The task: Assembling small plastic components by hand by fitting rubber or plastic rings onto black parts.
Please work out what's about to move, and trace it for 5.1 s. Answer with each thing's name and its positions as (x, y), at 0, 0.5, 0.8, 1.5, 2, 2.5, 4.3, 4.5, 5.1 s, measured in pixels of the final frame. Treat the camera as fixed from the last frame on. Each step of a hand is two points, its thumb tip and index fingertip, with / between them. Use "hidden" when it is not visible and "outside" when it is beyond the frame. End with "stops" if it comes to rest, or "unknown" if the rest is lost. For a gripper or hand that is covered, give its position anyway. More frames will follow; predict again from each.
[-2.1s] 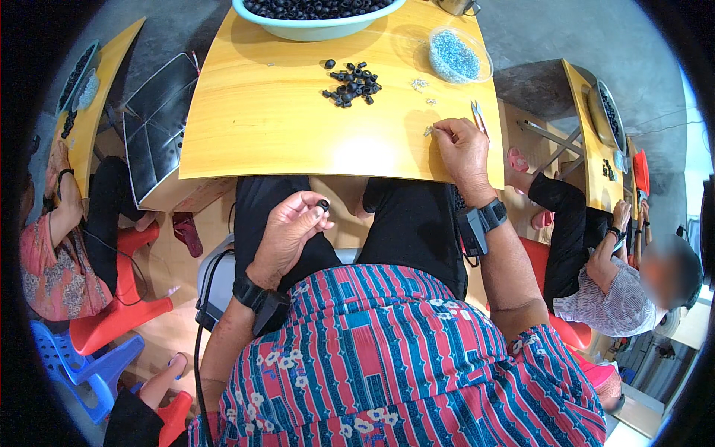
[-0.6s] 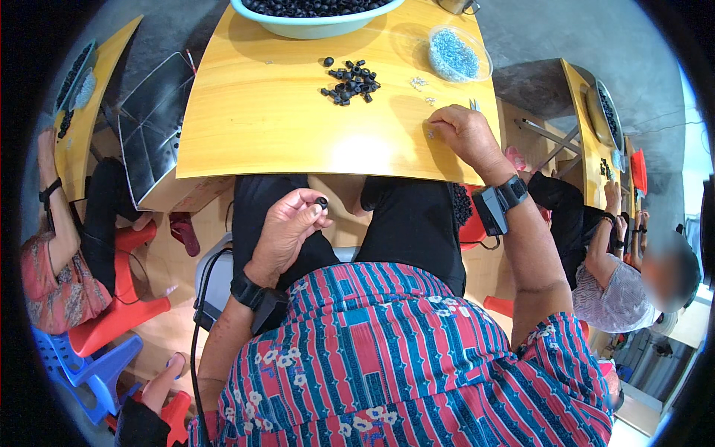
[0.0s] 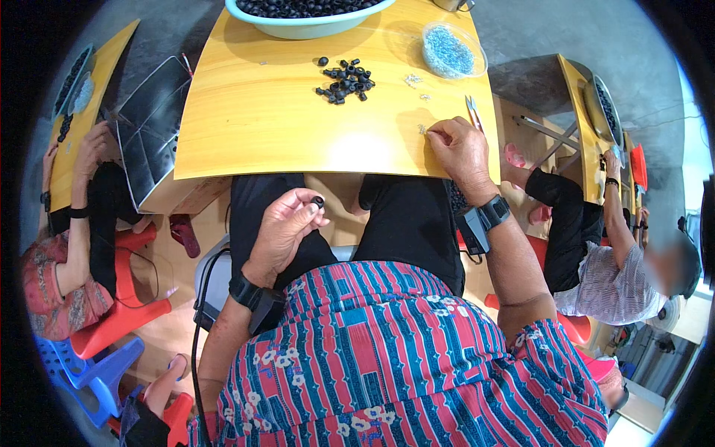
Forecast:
right hand: (434, 135)/(438, 133) (430, 132)/(433, 134) (429, 128)/(431, 128) (423, 124)/(423, 122) (423, 127)/(424, 123) (424, 123)/(426, 119) (423, 127)/(423, 125) (411, 125)/(411, 123) (332, 186)/(328, 178)

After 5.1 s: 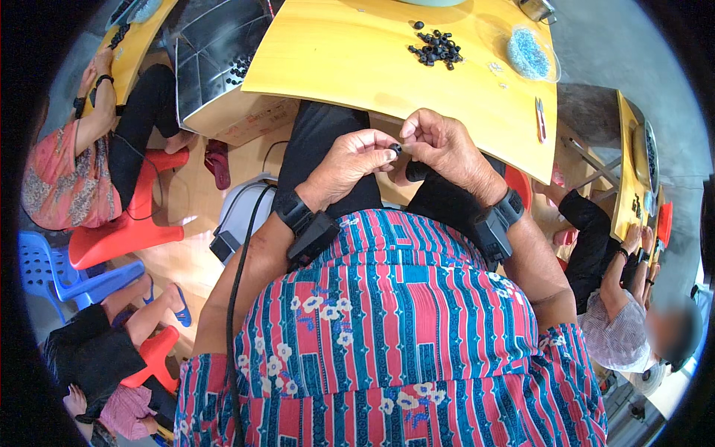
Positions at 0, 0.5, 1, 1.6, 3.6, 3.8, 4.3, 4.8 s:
left hand: (390, 152)/(396, 149) (391, 154)/(396, 149) (386, 145)/(395, 141) (384, 153)/(390, 147) (379, 146)/(388, 139) (378, 143)/(388, 136) (384, 145)/(393, 138) (388, 149)/(393, 145)

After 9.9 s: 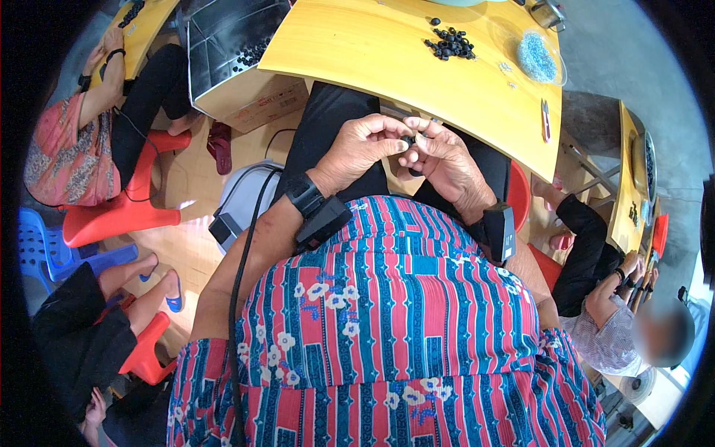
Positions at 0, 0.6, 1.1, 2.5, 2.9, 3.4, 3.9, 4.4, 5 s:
right hand: (422, 136)/(408, 125) (418, 138)/(401, 149) (411, 135)/(400, 152) (402, 152)/(397, 146) (398, 147)/(393, 145) (398, 144)/(394, 142) (416, 125)/(405, 140) (415, 129)/(402, 144) (415, 137)/(409, 157)

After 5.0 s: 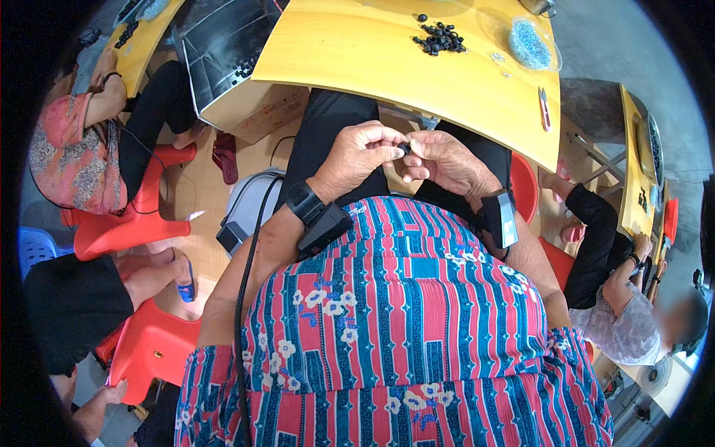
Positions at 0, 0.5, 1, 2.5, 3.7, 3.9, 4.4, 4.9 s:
black plastic cap: (404, 148) (403, 150) (404, 152) (403, 148) hidden hidden (550, 161) hidden
left hand: (398, 151)/(404, 145) (395, 152)/(403, 146) (398, 153)/(408, 137) (396, 151)/(402, 140) (402, 152)/(408, 147) (402, 146)/(410, 141) (378, 139)/(385, 128) (381, 144)/(388, 134)
right hand: (415, 137)/(411, 158) (412, 138)/(405, 160) (412, 143)/(404, 161) (416, 135)/(403, 154) (398, 155)/(390, 159) (399, 145)/(391, 152) (556, 159)/(540, 158) (555, 193)/(554, 190)

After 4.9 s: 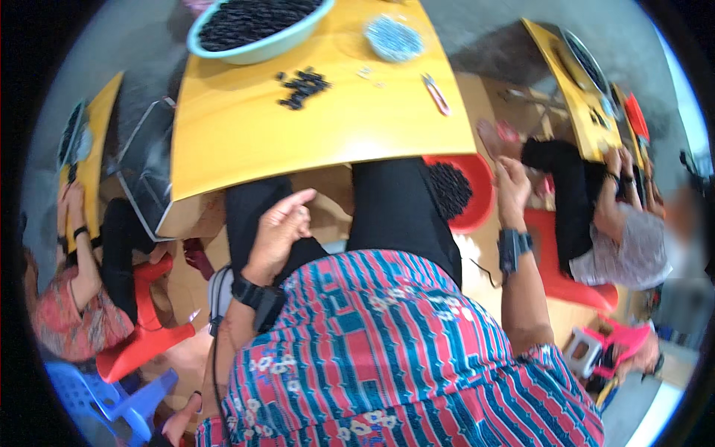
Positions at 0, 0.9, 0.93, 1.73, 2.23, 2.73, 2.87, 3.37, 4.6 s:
black plastic cap: hidden (321, 104) (323, 104) (330, 106) (331, 125) (308, 203) (307, 202) (309, 211) (309, 216)
black plastic cap: hidden (320, 112) (320, 112) (323, 114) (304, 116) stops
left hand: (304, 209)/(310, 194) (317, 218)/(329, 201) (318, 218)/(329, 201) (318, 217)/(330, 200) (308, 212)/(317, 193) (304, 212)/(309, 189) (306, 212)/(311, 192) (309, 214)/(309, 208) (307, 220)/(308, 213)
right hand: (500, 165)/(498, 161) (333, 107)/(321, 99) (333, 106)/(322, 99) (342, 109)/(338, 102) (340, 131)/(337, 126) (314, 203)/(314, 208) (317, 200)/(315, 207) (356, 154)/(356, 157) (409, 96)/(409, 91)

